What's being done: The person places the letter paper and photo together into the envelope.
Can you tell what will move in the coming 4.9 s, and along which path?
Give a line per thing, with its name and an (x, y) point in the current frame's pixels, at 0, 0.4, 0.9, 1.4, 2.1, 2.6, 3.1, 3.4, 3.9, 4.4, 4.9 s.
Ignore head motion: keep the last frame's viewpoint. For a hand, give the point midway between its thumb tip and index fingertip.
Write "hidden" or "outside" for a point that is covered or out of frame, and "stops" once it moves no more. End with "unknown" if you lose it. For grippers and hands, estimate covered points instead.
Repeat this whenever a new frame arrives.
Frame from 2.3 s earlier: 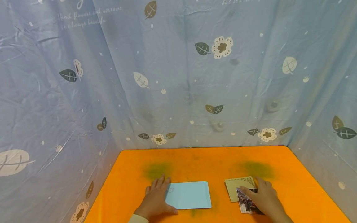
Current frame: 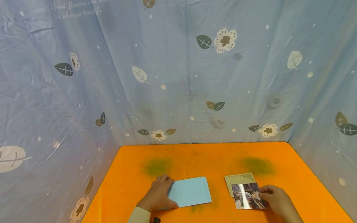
printed photo: (248, 196) (243, 192) (238, 188) (231, 187) (224, 190) (220, 192) (219, 193) (217, 193) (214, 193) (212, 193) (211, 193)
right hand: (262, 196) (255, 189) (252, 187) (244, 186) (236, 189) (232, 190) (231, 192) (229, 193) (227, 193) (224, 194) (222, 194)

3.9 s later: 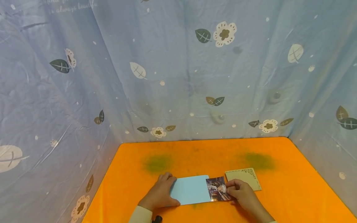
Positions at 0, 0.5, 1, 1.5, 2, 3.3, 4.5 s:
right hand: (227, 189) (225, 190) (223, 190) (222, 190) (219, 190) (215, 190) (211, 191)

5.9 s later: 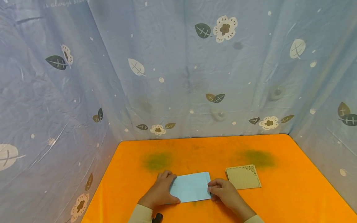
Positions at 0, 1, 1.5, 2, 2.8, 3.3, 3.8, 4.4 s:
right hand: (209, 189) (214, 188) (220, 184) (224, 183) (233, 177) (239, 175) (245, 172) (251, 170)

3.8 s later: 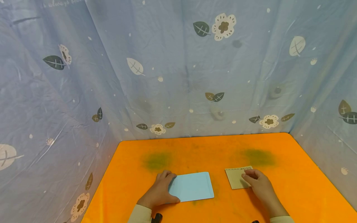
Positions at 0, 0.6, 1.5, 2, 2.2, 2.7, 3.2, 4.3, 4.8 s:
folded tan letter paper: (242, 177) (243, 177) (240, 178) (232, 183) (232, 183) (231, 184) (226, 191) (227, 193) (228, 197)
right hand: (244, 173) (250, 170) (252, 171) (247, 175) (244, 177) (243, 180) (239, 182) (240, 186) (241, 189)

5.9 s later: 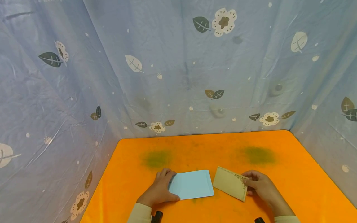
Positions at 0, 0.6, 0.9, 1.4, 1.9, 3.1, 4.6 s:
folded tan letter paper: (230, 183) (228, 179) (225, 180) (224, 182) (224, 185) (218, 185) (214, 184)
right hand: (243, 179) (242, 176) (240, 176) (238, 178) (236, 181) (234, 180) (225, 183)

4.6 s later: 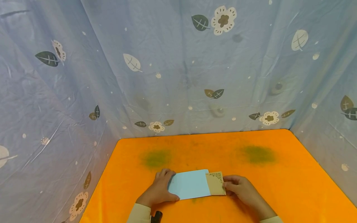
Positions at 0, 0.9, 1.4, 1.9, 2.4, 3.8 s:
right hand: (225, 182) (221, 184) (222, 180) (219, 183) (218, 184) unknown

